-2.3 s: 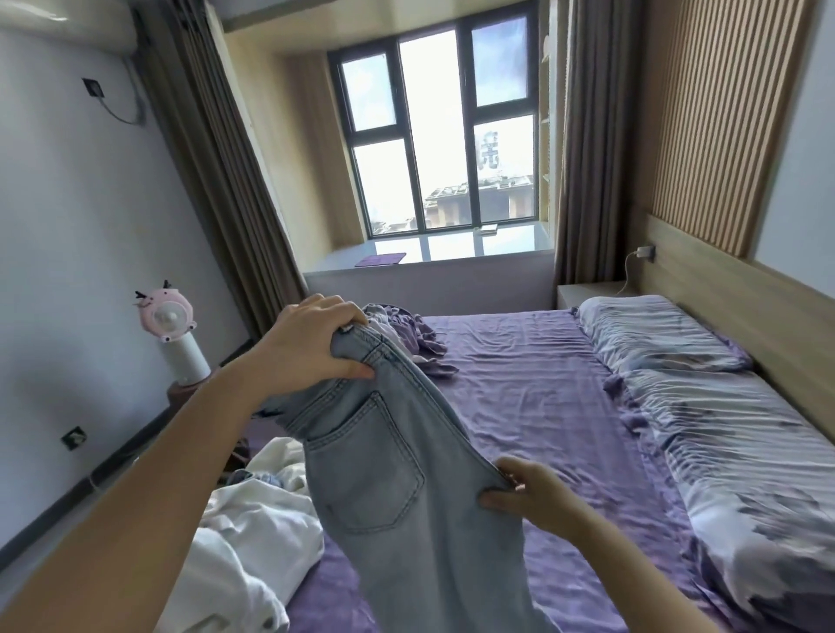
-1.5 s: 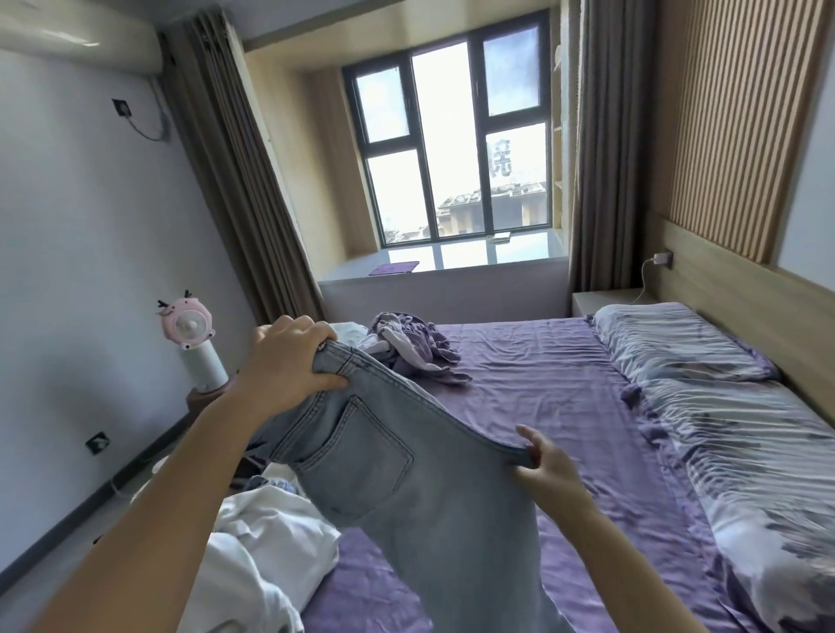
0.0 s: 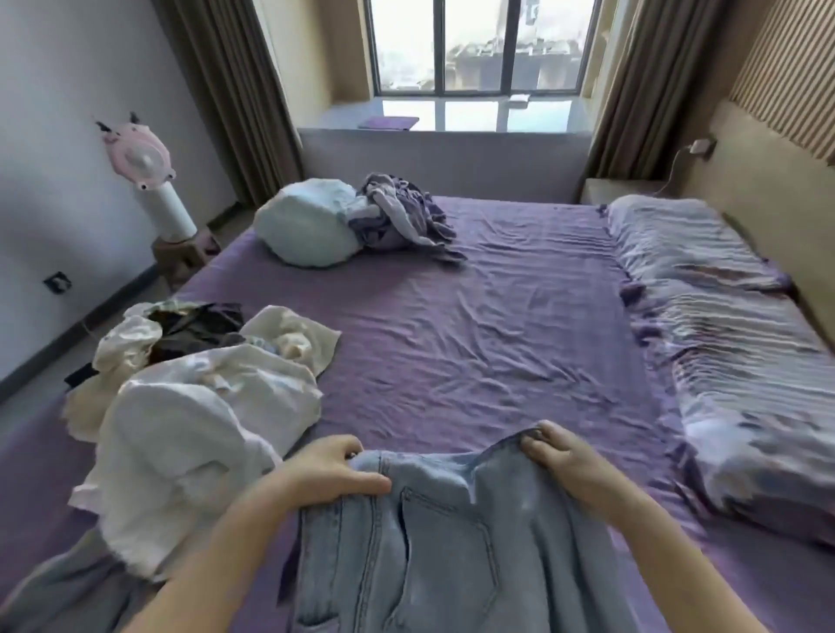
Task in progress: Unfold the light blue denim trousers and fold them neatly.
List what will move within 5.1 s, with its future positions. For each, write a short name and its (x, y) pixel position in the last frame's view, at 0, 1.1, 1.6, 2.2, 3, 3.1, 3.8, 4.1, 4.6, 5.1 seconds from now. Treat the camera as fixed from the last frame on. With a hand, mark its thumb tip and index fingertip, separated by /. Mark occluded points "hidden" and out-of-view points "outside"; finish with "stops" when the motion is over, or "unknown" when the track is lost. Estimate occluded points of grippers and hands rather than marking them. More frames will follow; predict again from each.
light blue denim trousers: (463, 548) (389, 552) (409, 552) (428, 554) (455, 539) (439, 529) (434, 551) (451, 533) (471, 517) (531, 496)
left hand: (393, 482)/(366, 474) (275, 515)/(271, 503) (378, 511)/(393, 484) (529, 626)/(541, 602) (418, 501)/(414, 458) (398, 475)/(396, 437) (457, 504)/(474, 485) (448, 491)/(441, 488) (560, 510)/(557, 493) (677, 551)/(640, 544)
right hand: (521, 441)/(521, 451) (395, 505)/(402, 500) (424, 501)/(436, 478) outside (524, 557)/(536, 520) (521, 577)/(529, 544) (577, 609)/(574, 610) (606, 561)/(608, 559) (650, 564)/(658, 547) (687, 586)/(703, 585)

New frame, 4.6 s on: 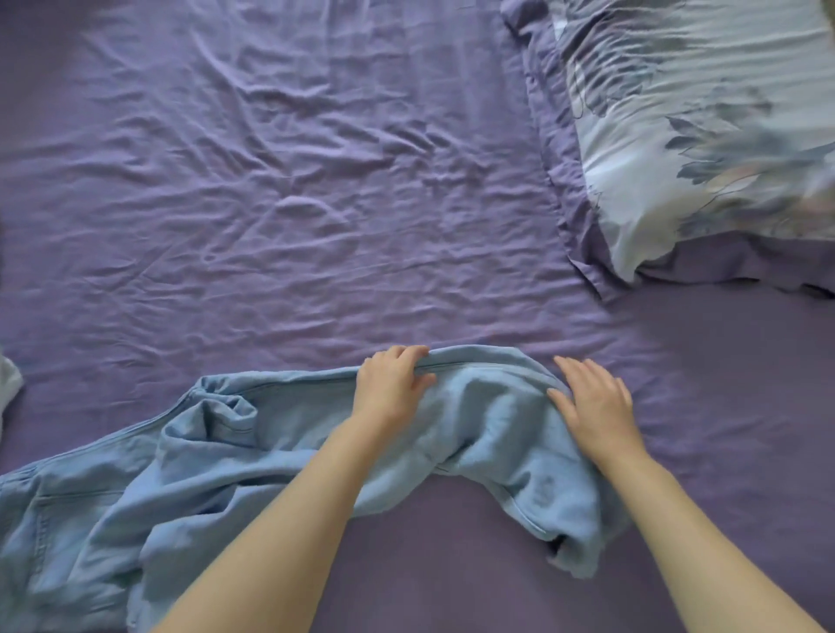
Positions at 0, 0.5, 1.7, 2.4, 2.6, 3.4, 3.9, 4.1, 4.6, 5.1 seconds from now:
light blue denim trousers: (307, 437) (365, 403) (426, 396) (416, 444) (412, 450) (345, 454) (346, 465) (338, 464) (284, 473) (246, 531)
left hand: (429, 371)/(425, 344) (584, 378)/(537, 381) (577, 323)/(571, 323) (588, 429)/(591, 407) (583, 433)/(587, 386) (471, 443)/(430, 372) (344, 408)/(302, 366) (341, 402)/(306, 357) (201, 478)/(196, 445) (314, 482)/(326, 414)
right hand: (550, 391)/(560, 360) (597, 418)/(617, 412) (716, 410)/(721, 432) (702, 376)/(737, 358) (697, 341)/(713, 350) (510, 422)/(524, 366) (360, 429)/(361, 381) (361, 425)/(363, 379) (276, 494)/(316, 440) (334, 489)/(302, 467)

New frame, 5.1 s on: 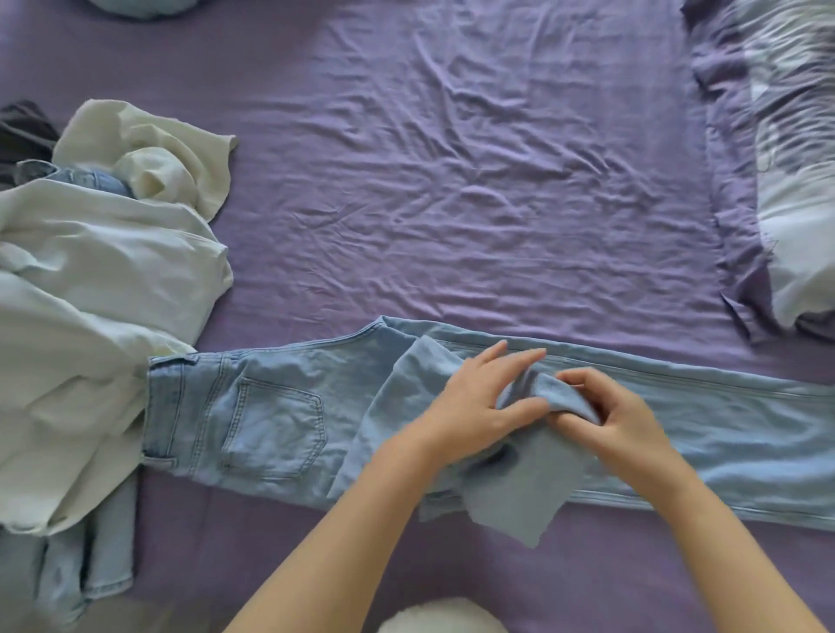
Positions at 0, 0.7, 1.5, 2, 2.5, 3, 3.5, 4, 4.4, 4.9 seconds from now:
light blue denim trousers: (470, 431) (566, 425) (561, 388) (596, 377) (746, 463) (743, 463) (636, 399) (561, 415) (532, 418) (531, 420)
left hand: (544, 405)/(546, 358) (657, 364)/(652, 358) (734, 403)/(714, 400) (769, 399)/(758, 389) outside outside (813, 400)/(830, 382) (692, 449)/(699, 407) (633, 434)/(648, 393) (527, 363)/(517, 353)
right hand: (547, 417)/(544, 387) (805, 484)/(815, 481) (834, 472)/outside outside outside outside outside outside (730, 441)/(730, 395) (666, 383)/(660, 374)

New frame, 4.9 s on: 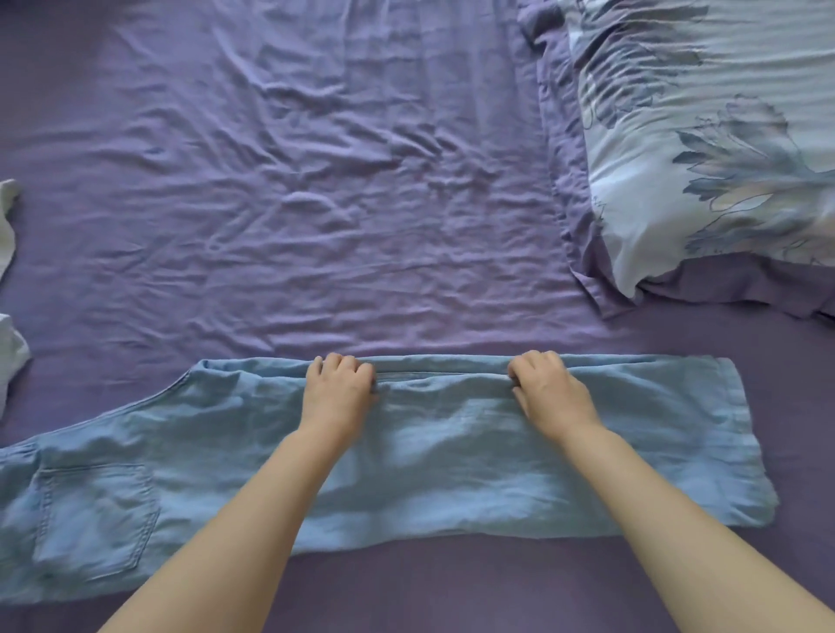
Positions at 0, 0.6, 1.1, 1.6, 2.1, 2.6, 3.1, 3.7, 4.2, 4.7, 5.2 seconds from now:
light blue denim trousers: (378, 450) (372, 450) (359, 459) (352, 451) (373, 438) (378, 420) (365, 422) (353, 432) (349, 432) (379, 418) (379, 418)
left hand: (373, 384)/(366, 373) (363, 356)/(357, 351) (246, 357)/(247, 363) (209, 376)/(215, 360) (275, 462)/(269, 384) (351, 507)/(355, 496) (365, 493)/(352, 478) (502, 481)/(501, 393) (479, 473)/(480, 384) (293, 532)/(315, 461) (153, 558)/(171, 499)
right hand: (519, 380)/(514, 370) (487, 361)/(480, 351) (357, 386)/(331, 347) (347, 434)/(317, 389) (407, 524)/(397, 455) (401, 503)/(408, 489) (451, 507)/(459, 486) (572, 473)/(592, 410) (588, 451)/(606, 382) (427, 507)/(408, 459) (216, 543)/(201, 510)

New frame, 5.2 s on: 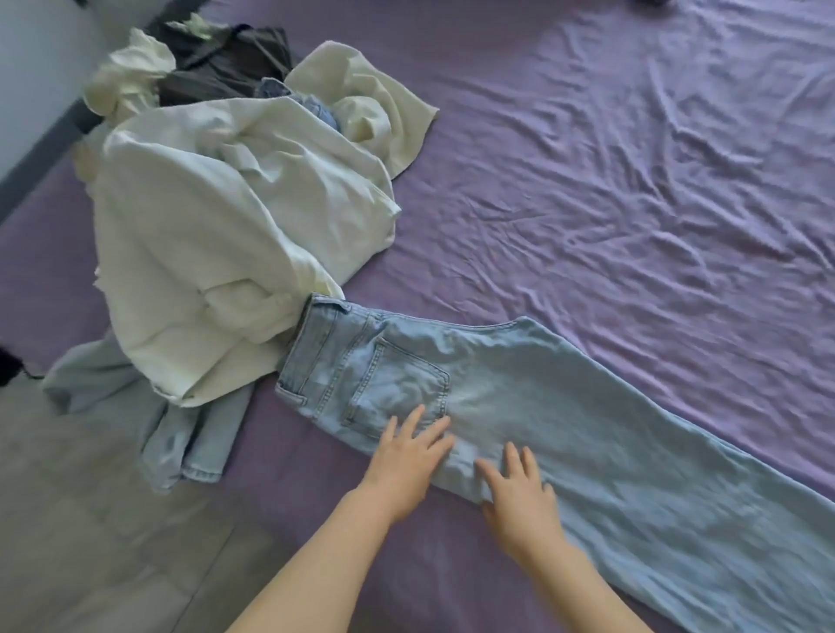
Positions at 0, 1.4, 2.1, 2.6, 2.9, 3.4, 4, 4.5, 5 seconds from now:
light blue denim trousers: (568, 444) (635, 485) (720, 546) (722, 554) (708, 543) (818, 597) outside outside outside
left hand: (420, 463)/(451, 425) (557, 400)/(582, 419) (642, 532)/(673, 487) (558, 446)/(545, 392) (531, 434)/(483, 387) (685, 441)/(707, 459) outside outside outside/(794, 512)
right hand: (484, 488)/(473, 451) (567, 403)/(550, 394) (711, 555)/(727, 528) (671, 548)/(701, 499) (619, 512)/(631, 470) (645, 477)/(686, 435) outside outside outside

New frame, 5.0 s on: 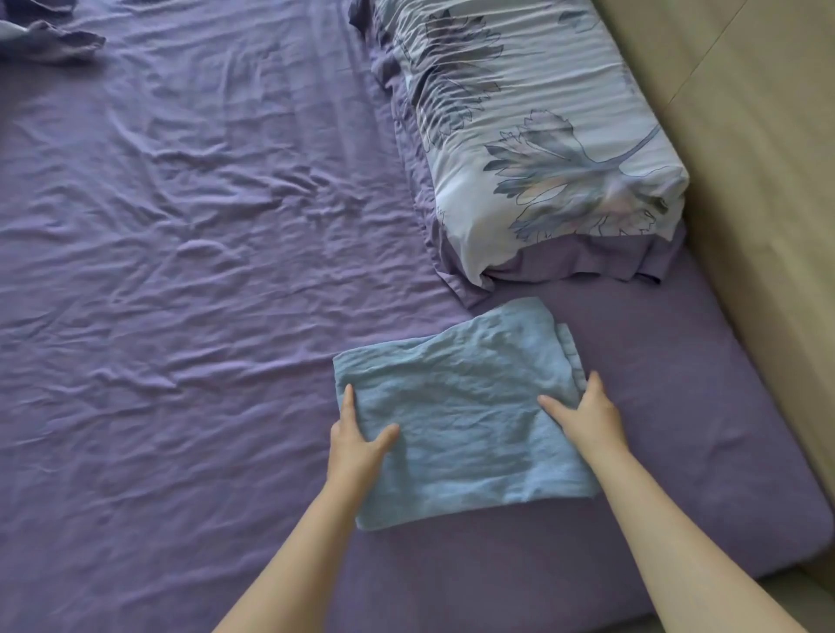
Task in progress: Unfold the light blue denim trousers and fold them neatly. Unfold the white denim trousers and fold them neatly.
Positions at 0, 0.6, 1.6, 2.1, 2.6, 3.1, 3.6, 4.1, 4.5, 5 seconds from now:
light blue denim trousers: (463, 418) (580, 439) (578, 477) (578, 477) hidden hidden hidden hidden hidden hidden
left hand: (399, 426)/(348, 383) (469, 453)/(447, 388) (294, 601)/(291, 555) outside outside outside outside outside outside unknown
right hand: (537, 398)/(583, 376) (674, 418)/(708, 395) (375, 550)/(376, 513) outside outside outside outside outside outside outside

